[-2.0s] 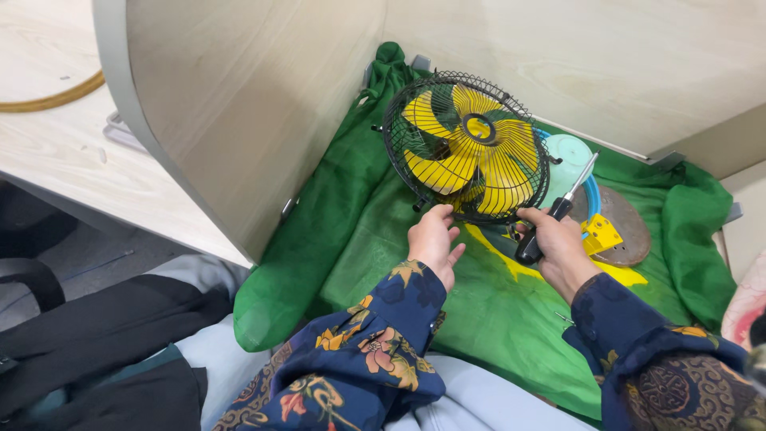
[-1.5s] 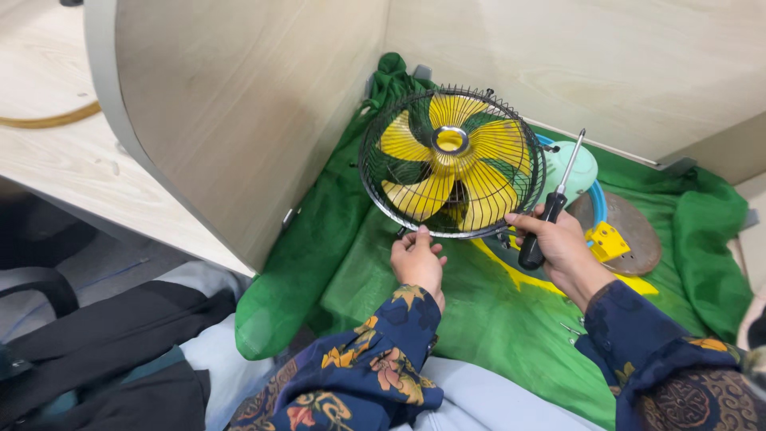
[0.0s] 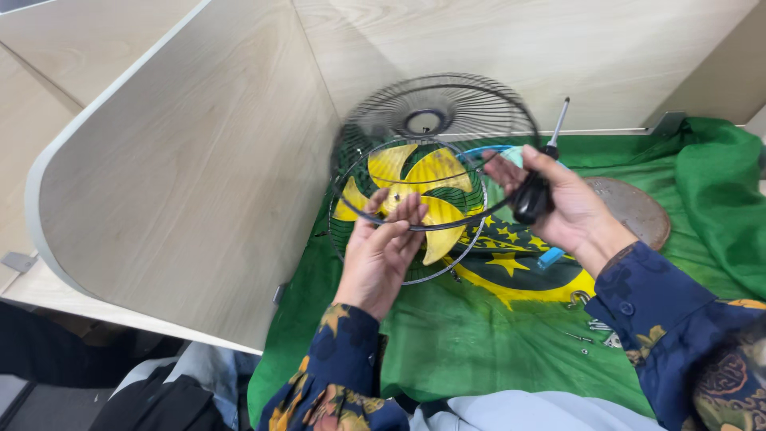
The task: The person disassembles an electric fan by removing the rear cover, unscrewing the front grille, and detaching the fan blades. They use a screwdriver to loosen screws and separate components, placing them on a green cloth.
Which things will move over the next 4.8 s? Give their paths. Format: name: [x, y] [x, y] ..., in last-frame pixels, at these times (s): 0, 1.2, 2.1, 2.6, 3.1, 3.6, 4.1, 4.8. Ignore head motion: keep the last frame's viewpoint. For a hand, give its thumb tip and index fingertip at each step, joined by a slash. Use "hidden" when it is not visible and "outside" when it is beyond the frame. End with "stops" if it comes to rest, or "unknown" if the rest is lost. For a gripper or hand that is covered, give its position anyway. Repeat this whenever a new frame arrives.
black wire front fan grille: [433, 146] [642, 206] [554, 176] stops
yellow five-blade fan propeller: [401, 199] [401, 199] [401, 199] [387, 212] stops
black-handled screwdriver: [545, 168] [606, 203] [485, 307] stops
rear wire fan grille with motor: [407, 211] [397, 210] [401, 216] [397, 225] [395, 224] [405, 224] stops
left hand: [403, 226]/[388, 192] [374, 224]/[367, 214] [360, 264]/[337, 251] [368, 277]/[332, 254] [376, 286]/[333, 260] [338, 257]/[340, 257] [341, 267]/[340, 258] [359, 280]/[340, 255]
right hand: [532, 156]/[518, 159] [614, 253]/[630, 222] [490, 280]/[507, 278] [376, 220]/[384, 190] [385, 226]/[357, 198] [396, 234]/[379, 204] [398, 231]/[369, 203] [386, 246]/[389, 196]

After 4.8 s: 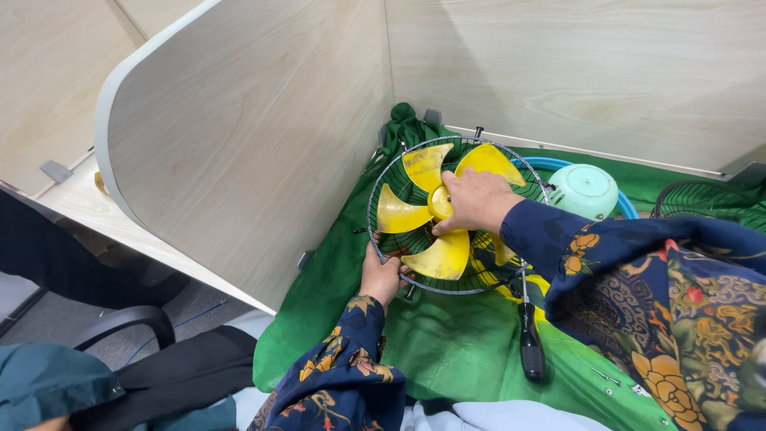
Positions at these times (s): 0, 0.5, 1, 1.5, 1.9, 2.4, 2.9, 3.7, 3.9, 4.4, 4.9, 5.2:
yellow five-blade fan propeller: [446, 202] [435, 168] [466, 187] [625, 139] [723, 217] [722, 239] [740, 266] stops
black-handled screwdriver: [528, 321] [528, 321] [528, 321] [528, 321] [528, 321] [528, 321] [528, 321] [553, 277] [546, 273] [542, 260] [550, 263] [564, 226]
left hand: [398, 260]/[383, 232] [394, 256]/[379, 232] [400, 257]/[378, 238] [407, 254]/[377, 240] [415, 254]/[364, 241] [425, 248]/[375, 221] [442, 227]/[418, 198] [445, 208]/[441, 200] [435, 209]/[428, 189] [386, 246]/[350, 239] [391, 250]/[357, 232] [385, 246]/[339, 225]
right hand: [438, 234]/[451, 184] [452, 204]/[429, 151] [451, 218]/[462, 162] [599, 147]/[662, 117] [695, 217]/[763, 207] [719, 223]/outside [522, 302]/[547, 314] [539, 248]/[535, 256] [519, 245]/[526, 253] [515, 244]/[522, 230] [526, 242]/[530, 234] [537, 230]/[567, 186]

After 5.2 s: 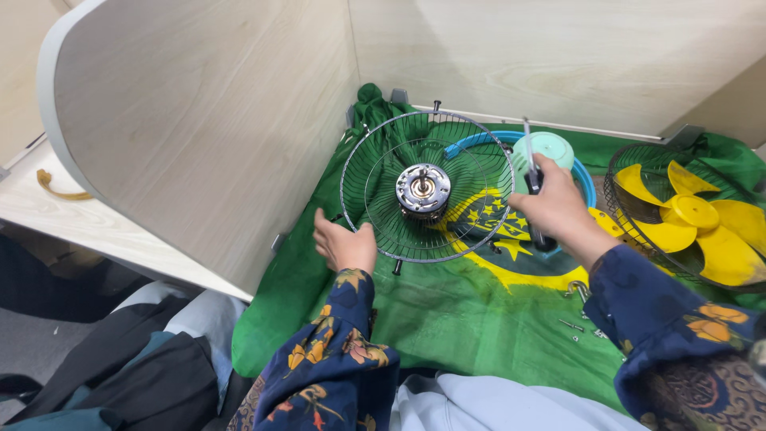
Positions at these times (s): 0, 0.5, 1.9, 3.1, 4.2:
black-handled screwdriver: [535, 189] [478, 198] [461, 176] [440, 147] [436, 140]
left hand: [363, 225]/[314, 207] [423, 216]/[413, 195] [423, 209]/[419, 201] stops
right hand: [509, 197]/[534, 153] [490, 208]/[472, 182] [469, 178]/[466, 171] [426, 129]/[438, 113] [423, 139]/[424, 99]

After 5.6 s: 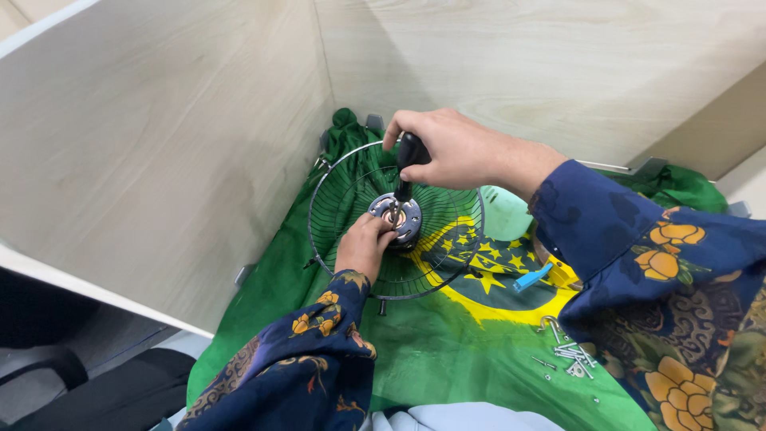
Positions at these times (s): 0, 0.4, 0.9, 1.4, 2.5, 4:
right hand: [404, 175]/[393, 145] [385, 174]/[388, 149] [381, 166]/[403, 138] [399, 191]/[375, 158] [397, 170]/[400, 154] [398, 188]/[374, 166]

